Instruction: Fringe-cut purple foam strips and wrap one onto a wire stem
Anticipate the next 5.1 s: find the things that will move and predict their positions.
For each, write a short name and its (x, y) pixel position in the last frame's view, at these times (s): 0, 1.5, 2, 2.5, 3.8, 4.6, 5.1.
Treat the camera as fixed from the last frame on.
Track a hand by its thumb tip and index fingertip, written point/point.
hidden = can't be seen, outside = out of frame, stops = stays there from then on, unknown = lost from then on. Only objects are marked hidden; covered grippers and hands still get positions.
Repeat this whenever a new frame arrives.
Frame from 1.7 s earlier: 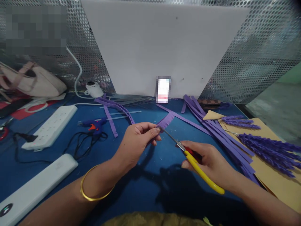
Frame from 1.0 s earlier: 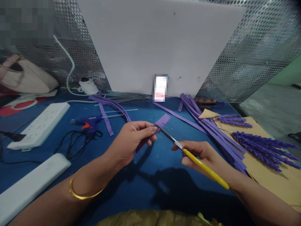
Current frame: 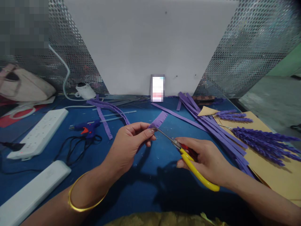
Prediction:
right hand: (174, 163)/(172, 147) (173, 161)/(173, 151) (175, 162)/(179, 162) (175, 161)/(174, 153) (173, 162)/(173, 149) (177, 162)/(181, 162) (173, 162)/(172, 146)

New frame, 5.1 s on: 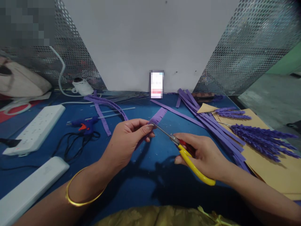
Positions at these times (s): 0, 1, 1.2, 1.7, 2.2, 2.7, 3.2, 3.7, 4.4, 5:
right hand: (172, 159)/(171, 143) (172, 157)/(171, 143) (172, 158)/(173, 150) (172, 160)/(172, 152) (175, 160)/(174, 157) (172, 159)/(172, 149) (171, 159)/(170, 147) (171, 159)/(171, 148) stops

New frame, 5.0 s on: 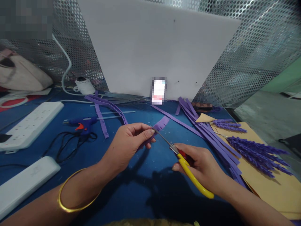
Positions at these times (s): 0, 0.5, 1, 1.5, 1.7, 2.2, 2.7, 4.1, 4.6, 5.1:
left hand: (157, 131)/(156, 134) (158, 131)/(156, 136) (158, 132)/(156, 134) (158, 132)/(156, 135) (157, 132)/(155, 136) (159, 134)/(157, 138) (159, 133)/(157, 135) (157, 133)/(155, 136) (159, 134)/(157, 137) (159, 137)/(156, 139)
right hand: (170, 165)/(171, 157) (173, 166)/(177, 166) (170, 167)/(170, 152) (171, 168)/(171, 153) (171, 166)/(171, 154) (170, 167)/(171, 155) (172, 166)/(171, 156) (171, 168)/(171, 155) (170, 167)/(170, 154) (171, 169)/(172, 162)

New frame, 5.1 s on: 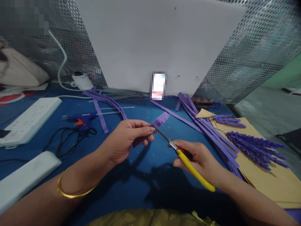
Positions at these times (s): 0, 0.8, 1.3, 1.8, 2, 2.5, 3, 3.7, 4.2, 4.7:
left hand: (159, 131)/(155, 134) (158, 131)/(155, 133) (158, 128)/(156, 132) (157, 128)/(155, 131) (158, 128)/(156, 129) (158, 127)/(156, 127) (157, 127)/(154, 129) (157, 129)/(154, 132) (158, 128)/(155, 129) (156, 126)/(154, 126)
right hand: (170, 162)/(171, 156) (169, 163)/(172, 157) (172, 158)/(171, 155) (174, 159)/(174, 158) (173, 159)/(172, 155) (170, 162)/(169, 146) (170, 161)/(170, 148) (169, 161)/(172, 154) (172, 160)/(175, 160) (170, 161)/(170, 145)

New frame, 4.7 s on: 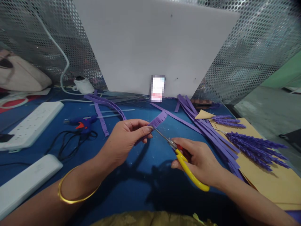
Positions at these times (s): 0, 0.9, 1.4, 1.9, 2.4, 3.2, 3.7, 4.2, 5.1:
left hand: (155, 128)/(154, 128) (156, 130)/(154, 132) (156, 128)/(156, 131) (157, 129)/(155, 132) (156, 127)/(155, 129) (156, 130)/(155, 133) (158, 132)/(155, 137) (156, 129)/(155, 130) (155, 127)/(153, 130)
right hand: (169, 162)/(169, 147) (168, 160)/(170, 149) (169, 161)/(172, 154) (172, 159)/(170, 156) (168, 161)/(169, 146) (168, 162)/(169, 150) (171, 163)/(170, 159) (167, 162)/(169, 150) (168, 161)/(169, 150)

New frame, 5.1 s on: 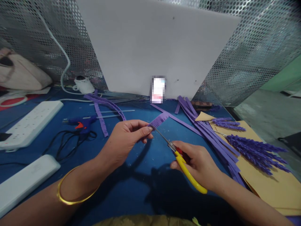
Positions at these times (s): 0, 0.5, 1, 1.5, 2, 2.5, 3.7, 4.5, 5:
purple foam strip: (159, 120) (159, 121) (160, 121) (160, 122) (158, 120) (159, 119) (159, 121) (153, 119) (149, 124)
scissors with yellow and red handles: (178, 155) (178, 155) (178, 155) (181, 154) (178, 155) (179, 155) (179, 153) (192, 148) (184, 148)
left hand: (156, 128)/(154, 131) (156, 129)/(155, 132) (156, 128)/(155, 132) (156, 129)/(155, 131) (156, 128)/(154, 131) (155, 128)/(153, 131) (156, 129)/(154, 134) (148, 132)/(144, 130) (139, 144)/(135, 141)
right hand: (168, 163)/(169, 152) (169, 163)/(169, 152) (168, 164)/(170, 156) (171, 162)/(176, 162) (168, 164)/(169, 150) (170, 161)/(171, 152) (170, 161)/(168, 154) (200, 137)/(177, 139) (174, 147)/(179, 146)

